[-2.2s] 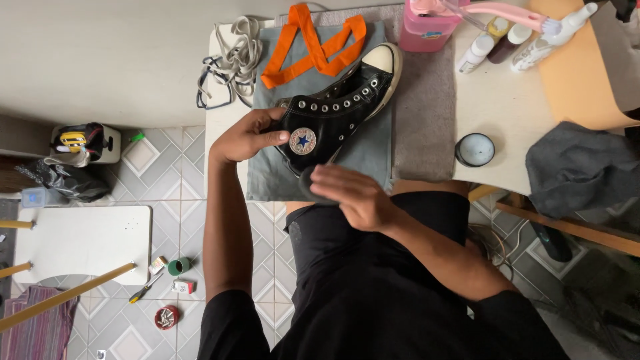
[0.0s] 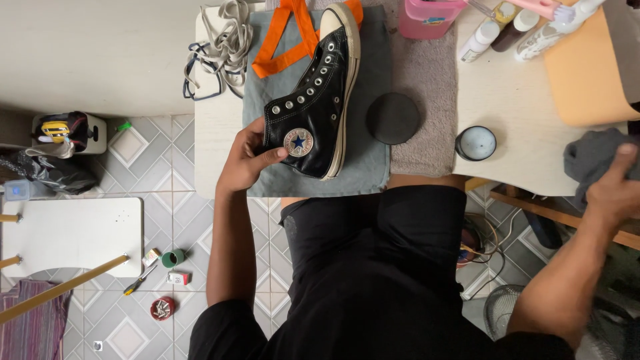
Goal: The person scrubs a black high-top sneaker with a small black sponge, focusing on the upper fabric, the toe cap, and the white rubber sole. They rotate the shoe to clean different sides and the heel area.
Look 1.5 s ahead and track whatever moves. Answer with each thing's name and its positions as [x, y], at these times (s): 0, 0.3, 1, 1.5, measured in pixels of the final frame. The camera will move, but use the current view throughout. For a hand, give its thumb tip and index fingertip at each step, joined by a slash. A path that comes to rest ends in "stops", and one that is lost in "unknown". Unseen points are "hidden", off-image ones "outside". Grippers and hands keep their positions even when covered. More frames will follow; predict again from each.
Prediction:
round black sponge: [393, 118] [393, 118] [422, 143] [358, 167]
dark gray cloth: [600, 165] [594, 165] [566, 167] [566, 167]
left hand: [288, 150]/[292, 122] [289, 151]/[295, 142] [305, 154]/[311, 140] [315, 155]/[323, 142]

